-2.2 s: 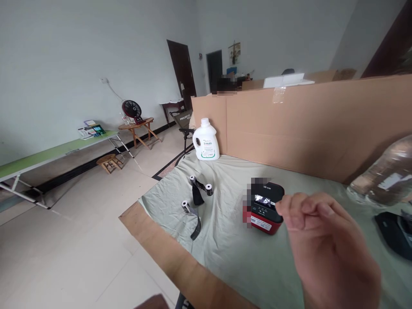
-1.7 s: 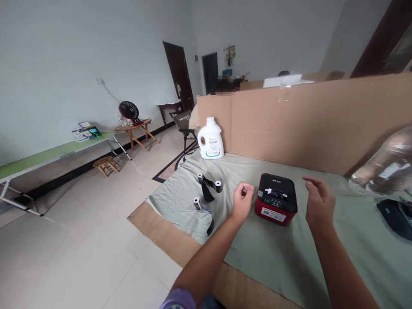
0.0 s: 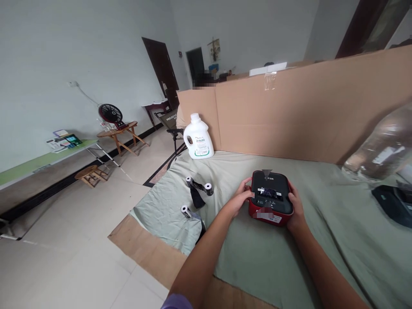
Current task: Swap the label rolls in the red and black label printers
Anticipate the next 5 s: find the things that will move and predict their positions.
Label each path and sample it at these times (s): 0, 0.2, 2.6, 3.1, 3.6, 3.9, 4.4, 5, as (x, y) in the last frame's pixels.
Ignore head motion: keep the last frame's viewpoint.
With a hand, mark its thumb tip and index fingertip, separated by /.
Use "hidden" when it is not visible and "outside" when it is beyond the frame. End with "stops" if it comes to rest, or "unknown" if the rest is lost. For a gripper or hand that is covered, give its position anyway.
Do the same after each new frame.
red label printer: (270, 198) (270, 198) (267, 202) (266, 192) (266, 191) (267, 192) (269, 192) (270, 202)
thin label roll with dark core: hidden hidden (250, 184) (175, 193) (180, 198) stops
wide black label roll: (191, 182) (191, 182) (191, 182) hidden hidden hidden (191, 178) (252, 176)
left hand: (254, 195)/(253, 179) (254, 195)/(253, 179) (254, 190)/(254, 184) (252, 190)/(253, 180) (253, 190)/(253, 181) (252, 190)/(254, 181) (254, 190)/(254, 181) (240, 181)/(242, 179)
right hand: (288, 191)/(285, 180) (286, 192)/(285, 179) (249, 182)/(247, 179) (175, 196)/(177, 194) (187, 186)/(186, 184) (185, 183)/(182, 183) (193, 179)/(187, 177) (256, 182)/(259, 173)

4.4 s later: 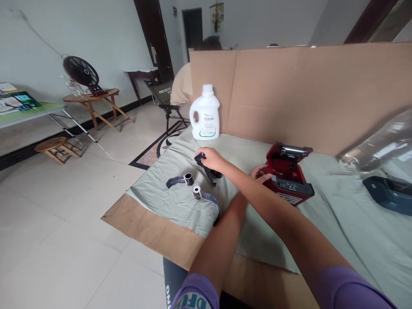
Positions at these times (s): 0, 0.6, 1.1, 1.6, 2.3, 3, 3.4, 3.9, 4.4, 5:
red label printer: (288, 178) (289, 187) (289, 187) (289, 187) (289, 187) (289, 187) (289, 187) (293, 182) stops
wide black label roll: (201, 159) (288, 159) (309, 169) (307, 176) (293, 176) (281, 174) (285, 180) hidden hidden hidden
left hand: (271, 175)/(270, 166) (260, 165)/(260, 164) (310, 166)/(310, 157) (313, 179)/(307, 157) (318, 203)/(283, 173) (306, 203)/(295, 189) (303, 204)/(294, 191) (296, 205)/(298, 204) (272, 184)/(271, 176) (267, 181)/(269, 175)
right hand: (204, 160)/(197, 157) (295, 165)/(296, 156) (324, 169)/(316, 156) (327, 171)/(310, 168) (299, 176)/(293, 174) (291, 174)/(287, 171) (294, 167)/(292, 171) (309, 163)/(303, 161) (301, 179)/(298, 164) (302, 181)/(299, 166)

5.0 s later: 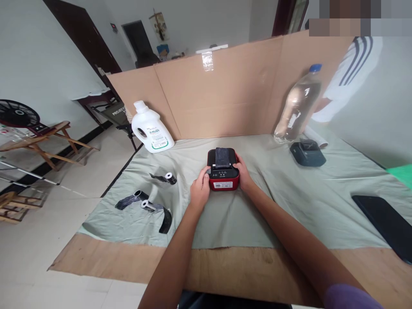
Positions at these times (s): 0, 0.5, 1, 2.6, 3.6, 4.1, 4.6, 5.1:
red label printer: (223, 170) (223, 170) (224, 170) (154, 156) stops
black label printer: (307, 154) (307, 154) (307, 154) (307, 154) (305, 154) (231, 171) (225, 176) (227, 180)
black label roll with white core: (171, 179) (171, 179) (170, 181) (168, 193) stops
left hand: (206, 175)/(209, 168) (187, 171)/(188, 164) (167, 184)/(172, 179) (146, 151)/(150, 152) (248, 249)/(258, 225) (249, 253)/(258, 230) (246, 251)/(256, 237) (204, 171)/(203, 166)
right hand: (233, 165)/(231, 152) (235, 163)/(233, 154) (235, 163)/(233, 154) (160, 164)/(162, 150) (293, 156)/(322, 149) (224, 179)/(239, 172) (215, 182)/(237, 166) (237, 161)/(234, 157)

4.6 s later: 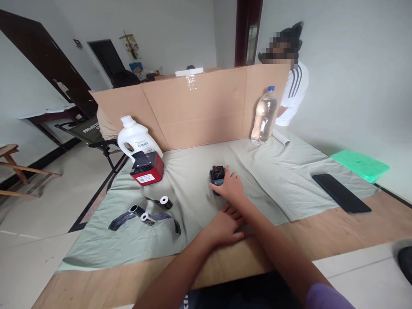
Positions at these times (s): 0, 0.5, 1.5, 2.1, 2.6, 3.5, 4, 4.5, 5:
small black label roll: hidden hidden hidden hidden hidden (218, 174) (219, 174) (220, 173) (206, 161)
left hand: (248, 236)/(254, 222) (201, 174)/(199, 171) (209, 179)/(210, 177) (207, 178)/(208, 175) (201, 178)/(206, 179) (205, 165)/(210, 164) (212, 179)/(218, 174) (217, 185)/(227, 187) (196, 177)/(197, 170)
right hand: (211, 184)/(227, 167) (227, 163)/(223, 160) (225, 165)/(225, 159) (225, 165)/(225, 159) (225, 165)/(224, 160) (229, 167)/(226, 175) (224, 168)/(228, 173) (222, 174)/(222, 173) (200, 162)/(202, 155)

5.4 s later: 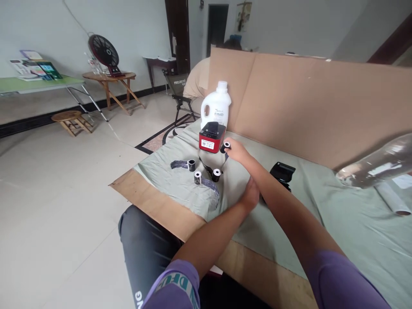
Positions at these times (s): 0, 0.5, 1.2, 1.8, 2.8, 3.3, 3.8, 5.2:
black label printer: (279, 186) (280, 183) (277, 197) (286, 193) (286, 193) (283, 191) (282, 190) (280, 193)
black label roll with white core: (216, 175) (216, 173) (285, 176) (275, 185) (282, 181) (278, 181) (274, 182) hidden
small black label roll: (226, 147) (220, 155) stops
right hand: (226, 150)/(222, 146) (214, 167)/(216, 164) (287, 175)/(279, 164) (280, 187)/(273, 175) (290, 184)/(283, 182) (281, 183)/(274, 177) (281, 185)/(273, 179) (284, 185)/(281, 180)

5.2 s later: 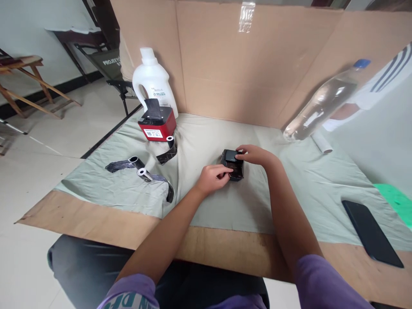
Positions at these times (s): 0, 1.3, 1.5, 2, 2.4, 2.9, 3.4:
left hand: (227, 173)/(233, 173) (219, 164)/(227, 157) (219, 164)/(226, 155) (219, 164)/(222, 159) (219, 165)/(223, 160) (224, 163)/(227, 154) (224, 164)/(229, 159)
right hand: (237, 156)/(236, 152) (241, 161)/(236, 154) stops

